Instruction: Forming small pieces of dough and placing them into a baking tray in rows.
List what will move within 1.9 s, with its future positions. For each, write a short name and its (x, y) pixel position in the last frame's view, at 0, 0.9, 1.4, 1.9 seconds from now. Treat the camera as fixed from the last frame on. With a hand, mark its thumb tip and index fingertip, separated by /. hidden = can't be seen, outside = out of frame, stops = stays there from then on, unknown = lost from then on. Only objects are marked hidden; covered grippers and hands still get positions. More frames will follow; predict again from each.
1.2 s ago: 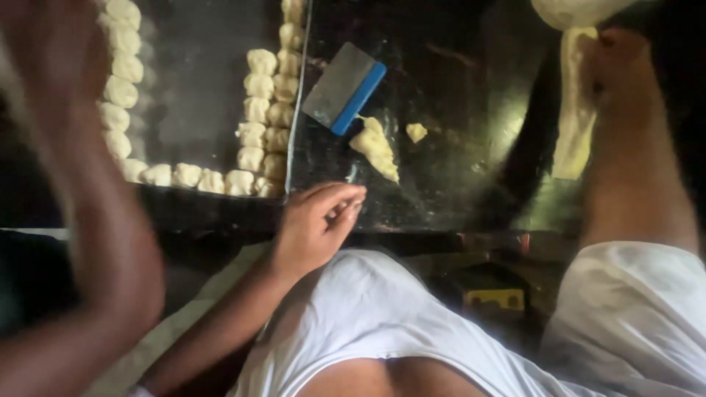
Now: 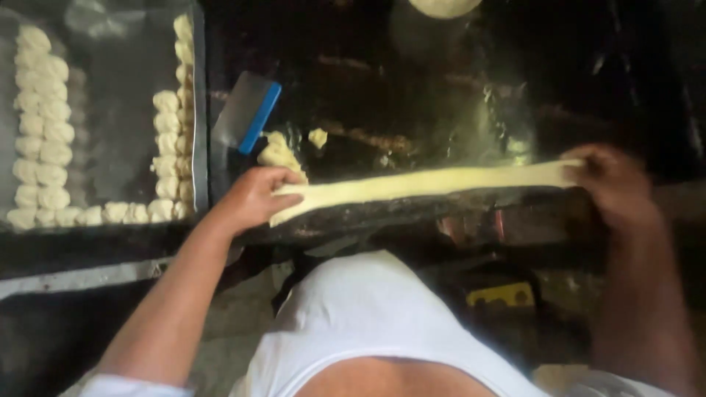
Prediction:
long strip of dough: (428, 182) (499, 170) (499, 173) (474, 172)
left hand: (304, 201)/(307, 188) (392, 190)/(389, 178) (394, 191)/(391, 180) (388, 199)/(387, 179)
right hand: (570, 173)/(572, 162) (618, 165)/(626, 156) (552, 176)/(558, 154) (471, 194)/(481, 165)

